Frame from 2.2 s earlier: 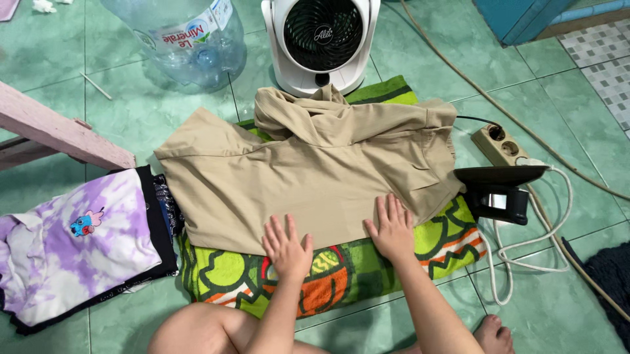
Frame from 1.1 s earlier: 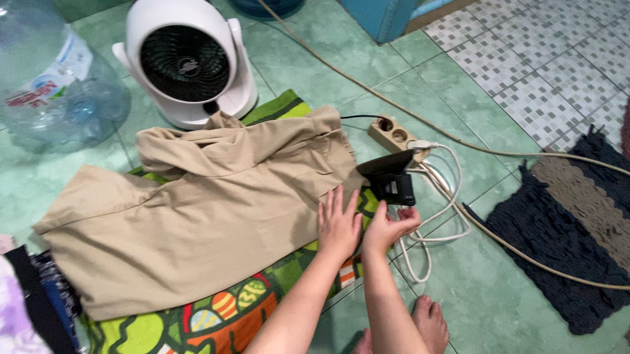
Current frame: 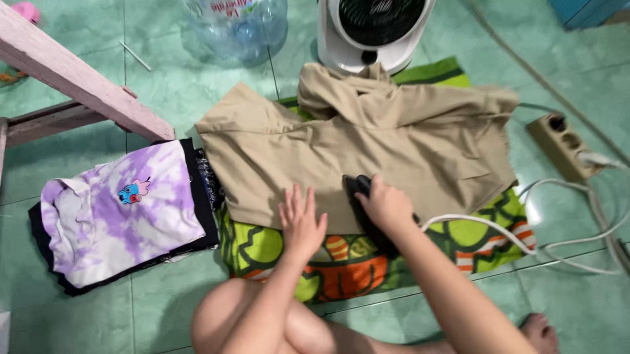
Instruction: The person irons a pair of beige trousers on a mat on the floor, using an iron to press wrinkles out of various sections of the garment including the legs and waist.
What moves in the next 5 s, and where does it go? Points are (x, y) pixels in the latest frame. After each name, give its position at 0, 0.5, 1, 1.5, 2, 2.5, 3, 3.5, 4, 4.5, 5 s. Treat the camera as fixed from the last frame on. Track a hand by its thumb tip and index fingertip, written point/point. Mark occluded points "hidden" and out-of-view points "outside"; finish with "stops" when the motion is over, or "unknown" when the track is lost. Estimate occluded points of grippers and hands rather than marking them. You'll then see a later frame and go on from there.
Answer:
black clothes iron: (372, 212) (360, 197) (362, 192) (382, 210) (394, 214) (384, 184) (404, 208) (399, 212) (372, 189) (358, 218) (344, 213)
left hand: (325, 216)/(309, 188) (338, 215)/(323, 184) (341, 214)/(328, 184) (345, 213)/(333, 185) (346, 214)/(338, 187) (346, 213)/(337, 185) (344, 213)/(335, 184) (344, 214)/(333, 184) (341, 213)/(324, 183) (323, 209)/(306, 187) (304, 207)/(296, 178)
right hand: (358, 196)/(378, 186) (349, 181)/(369, 175) (353, 173)/(374, 170) (373, 193)/(396, 190) (386, 196)/(408, 192) (373, 165)/(398, 162) (395, 189)/(421, 187) (389, 194)/(413, 188) (358, 171)/(383, 166) (347, 203)/(369, 198) (331, 199)/(353, 192)

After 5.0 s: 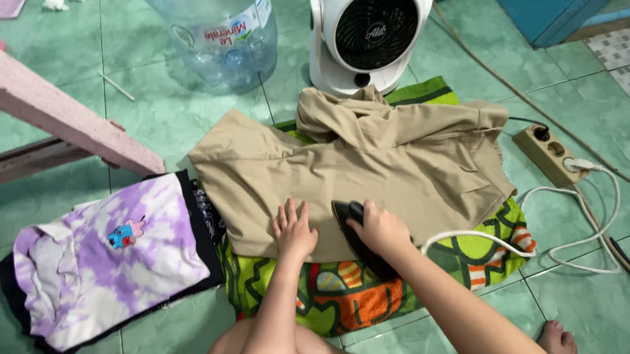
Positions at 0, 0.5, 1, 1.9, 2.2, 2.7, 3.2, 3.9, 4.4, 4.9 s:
black clothes iron: (363, 236) (341, 211) (351, 247) (342, 236) (342, 225) (360, 231) (396, 252) (404, 233) (408, 209) (436, 240)
left hand: (315, 232)/(304, 202) (312, 233)/(300, 204) (307, 228)/(300, 201) (305, 231)/(298, 201) (307, 227)/(297, 200) (321, 227)/(301, 199) (358, 249)/(343, 221) (367, 251)/(349, 219) stops
right hand: (348, 222)/(369, 213) (326, 192)/(347, 187) (337, 235)/(359, 228) (327, 221)/(349, 214) (326, 209)/(348, 202) (345, 215)/(368, 209) (384, 236)/(406, 229) (390, 215)/(410, 210) (395, 191)/(417, 185) (426, 220)/(450, 218)

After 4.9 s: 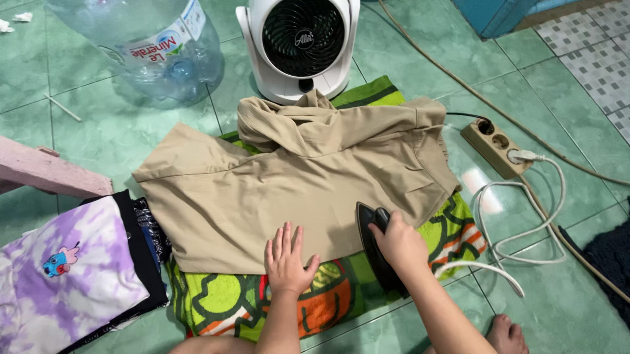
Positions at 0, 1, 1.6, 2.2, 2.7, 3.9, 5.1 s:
black clothes iron: (381, 246) (367, 223) (367, 248) (351, 235) (335, 216) (370, 250) (336, 228)
right hand: (370, 226)/(394, 223) (355, 203)/(377, 197) (354, 230)/(377, 227) (336, 217)/(356, 212) (320, 198)/(340, 194) (357, 236)/(379, 230) (316, 210)/(335, 204)

